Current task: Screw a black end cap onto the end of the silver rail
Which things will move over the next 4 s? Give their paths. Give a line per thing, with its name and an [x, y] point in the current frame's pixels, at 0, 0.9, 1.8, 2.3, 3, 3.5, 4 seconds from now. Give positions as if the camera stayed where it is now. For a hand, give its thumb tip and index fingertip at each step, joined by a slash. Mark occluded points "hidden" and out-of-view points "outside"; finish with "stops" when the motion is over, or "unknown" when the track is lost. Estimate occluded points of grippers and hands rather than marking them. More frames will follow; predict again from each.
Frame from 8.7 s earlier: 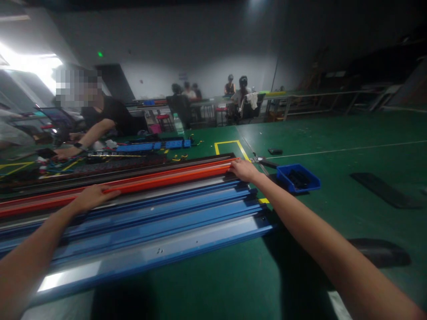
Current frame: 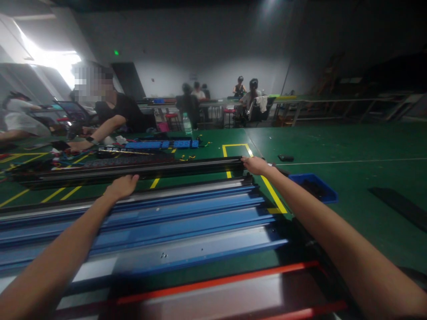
black-edged silver rail: [143, 195] [133, 195] [138, 186] [140, 183] [140, 181] stops
right hand: [244, 164]/[240, 161] [240, 177]/[238, 178] [237, 170]/[230, 159] [236, 169]/[232, 161] [235, 167]/[233, 163] stops

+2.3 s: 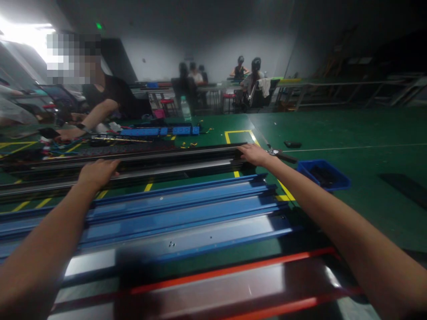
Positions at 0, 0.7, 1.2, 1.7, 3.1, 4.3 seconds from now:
black-edged silver rail: [140, 172] [139, 170] [141, 169] [138, 169] [83, 219] [83, 219]
blue rail: [148, 200] [148, 200] [148, 200] [148, 200] [115, 204] [126, 196]
right hand: [241, 157]/[236, 148] [240, 154]/[238, 150] [240, 153]/[237, 150] [240, 153]/[237, 150] [246, 181]/[248, 176] [242, 176]/[239, 164]

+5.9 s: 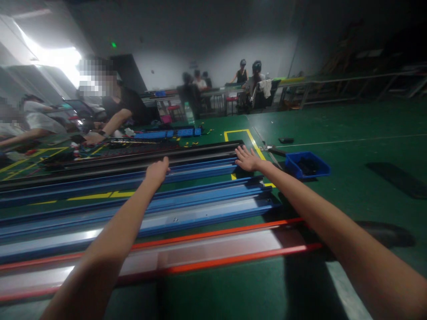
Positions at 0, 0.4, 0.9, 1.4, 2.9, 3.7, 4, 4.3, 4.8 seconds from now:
right hand: [235, 161]/[235, 150] [235, 161]/[234, 151] [234, 160]/[234, 150] [235, 158]/[236, 154] [244, 183]/[239, 174] [246, 180]/[239, 172] [246, 179]/[238, 167] [244, 176]/[237, 163] [243, 174]/[236, 161]

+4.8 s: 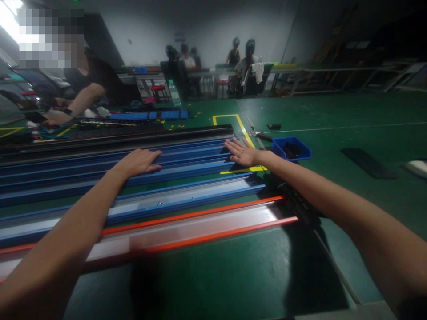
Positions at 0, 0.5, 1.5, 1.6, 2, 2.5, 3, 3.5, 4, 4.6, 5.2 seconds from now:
blue rail: [135, 175] [136, 173] [136, 169] [137, 169] [137, 169] [130, 171] [124, 170] stops
blue-edged silver rail: [159, 204] [159, 204] [159, 204] [159, 204] [159, 204] [159, 204] [159, 204] [154, 201] [154, 193] [152, 194] [150, 192]
left hand: [160, 166]/[160, 152] [160, 165]/[158, 156] [161, 161]/[157, 158] [162, 161]/[157, 158] [161, 160]/[155, 154] [162, 160]/[153, 153] [157, 146]/[155, 152] [176, 193]/[179, 175] [175, 184]/[180, 167] [177, 188]/[181, 166] [176, 179]/[176, 164]
right hand: [230, 158]/[223, 145] [228, 156]/[223, 143] [228, 152]/[223, 141] [228, 152]/[223, 141] [228, 151]/[223, 144] [228, 151]/[226, 146] [234, 179]/[221, 151] [234, 182]/[221, 152] [225, 173]/[220, 153] [222, 168]/[219, 151] [224, 163]/[219, 150]

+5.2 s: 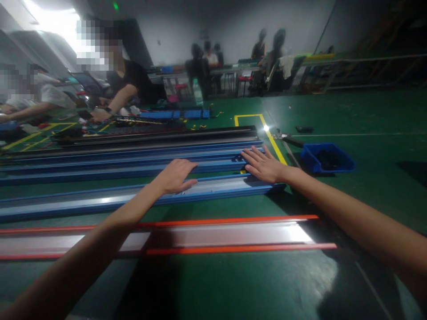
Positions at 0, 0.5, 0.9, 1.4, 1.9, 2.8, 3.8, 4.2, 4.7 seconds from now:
blue-edged silver rail: [172, 191] [172, 191] [172, 189] [173, 188] [173, 185] [175, 182] stops
left hand: [196, 181]/[197, 165] [196, 180]/[198, 165] [197, 178]/[198, 165] [197, 177]/[197, 165] [198, 176]/[198, 166] [199, 172]/[195, 169] stops
right hand: [245, 168]/[240, 154] [246, 167]/[241, 152] [246, 166]/[241, 152] [246, 166]/[242, 151] [247, 165]/[243, 151] [246, 162]/[247, 145] [245, 159]/[248, 147] stops

